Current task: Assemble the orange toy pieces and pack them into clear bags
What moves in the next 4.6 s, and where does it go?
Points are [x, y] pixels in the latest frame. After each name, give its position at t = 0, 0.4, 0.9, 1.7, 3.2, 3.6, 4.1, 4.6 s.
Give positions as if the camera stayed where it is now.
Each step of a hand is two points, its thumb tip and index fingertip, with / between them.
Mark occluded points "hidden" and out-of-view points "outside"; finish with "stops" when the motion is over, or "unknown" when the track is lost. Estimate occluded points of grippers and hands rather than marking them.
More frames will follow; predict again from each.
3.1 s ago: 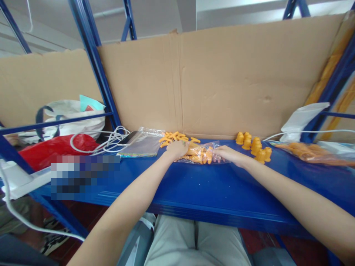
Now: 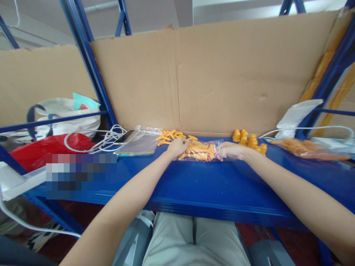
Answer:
clear bag of orange pieces: [200, 151] [200, 152] [204, 152] [204, 152] [208, 160] [208, 161] [207, 162] [204, 163]
left hand: [188, 141]/[186, 148] [191, 137]/[191, 132] [200, 148]/[203, 149] [198, 141]/[196, 148] [194, 143]/[194, 138] [195, 144]/[196, 142] [192, 142]/[193, 143] unknown
right hand: [213, 154]/[218, 156] [212, 154]/[217, 156] [209, 151]/[216, 155] [220, 144]/[222, 147] [222, 139]/[224, 142] [219, 142]/[220, 147] [218, 146]/[219, 147] [216, 147]/[216, 145]

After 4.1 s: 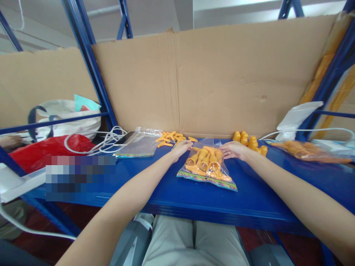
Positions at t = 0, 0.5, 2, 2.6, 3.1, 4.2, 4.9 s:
clear bag of orange pieces: [207, 164] [204, 165] [204, 167] [204, 166] [204, 166] [194, 164] [189, 160]
right hand: [218, 148]/[219, 149] [216, 148]/[217, 146] [216, 150]/[214, 145] [218, 150]/[217, 148] [214, 146]/[218, 152] [210, 149]/[205, 153] [211, 148]/[208, 149]

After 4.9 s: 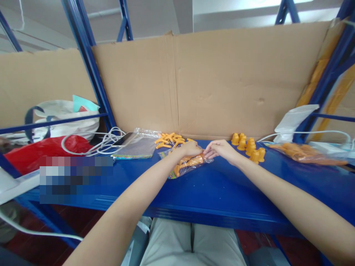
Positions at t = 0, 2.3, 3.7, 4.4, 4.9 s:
clear bag of orange pieces: [187, 162] hidden hidden [306, 146] [306, 146]
left hand: [202, 151]/[199, 150] [182, 138]/[184, 142] [194, 157]/[195, 160] [183, 151]/[181, 145] [182, 151]/[181, 148]

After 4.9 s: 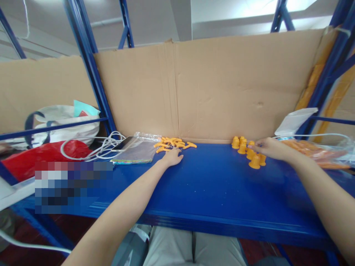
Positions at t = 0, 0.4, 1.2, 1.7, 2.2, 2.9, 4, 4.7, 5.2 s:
orange bell-shaped cap: [255, 162] [251, 161] [240, 160] [223, 156] [218, 153] [218, 151] [212, 152] stops
orange T-handle corkscrew: [162, 150] [162, 150] [162, 150] [162, 150] [162, 150] hidden [191, 157] stops
left hand: [182, 155]/[182, 152] [183, 155]/[186, 151] [178, 153]/[182, 151] [179, 157]/[187, 154] [181, 155]/[189, 154] [170, 152]/[175, 151] [189, 156]/[193, 151] [185, 156]/[186, 153] [187, 155]/[188, 152]
right hand: [248, 146]/[255, 153] [245, 153]/[248, 157] [237, 153]/[242, 156] [218, 149]/[226, 156] [213, 149]/[218, 152] [212, 154]/[217, 155] [215, 154]/[211, 148] stops

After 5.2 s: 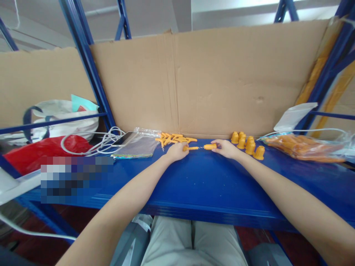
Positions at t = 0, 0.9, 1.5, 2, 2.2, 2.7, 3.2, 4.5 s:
right hand: [213, 149]/[209, 144] [209, 148]/[207, 143] [208, 143]/[207, 146] [207, 140]/[210, 150] [207, 139]/[209, 150] [208, 145]/[208, 146] [208, 143]/[207, 146] unknown

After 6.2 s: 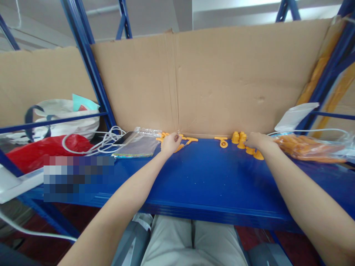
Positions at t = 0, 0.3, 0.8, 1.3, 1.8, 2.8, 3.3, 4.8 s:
orange bell-shaped cap: [250, 149] [250, 149] [236, 149] [222, 147] [215, 147] [208, 146] stops
orange T-handle corkscrew: [180, 147] [181, 144] [182, 149] [188, 152] [189, 149] [190, 148] stops
left hand: [180, 136]/[179, 139] [184, 138]/[179, 145] [186, 142]/[179, 148] [189, 152]/[185, 153] [190, 151]/[188, 149] [191, 150]/[190, 145] stops
right hand: [244, 144]/[245, 143] [249, 139]/[250, 138] [232, 145]/[235, 145] [219, 151]/[222, 152] [218, 148]/[215, 147] [208, 147]/[205, 142] [209, 143]/[209, 142] [209, 136]/[210, 151]

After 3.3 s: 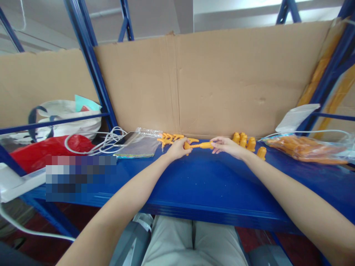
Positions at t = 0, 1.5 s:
right hand: [210, 143]/[209, 143] [210, 137]/[211, 152]

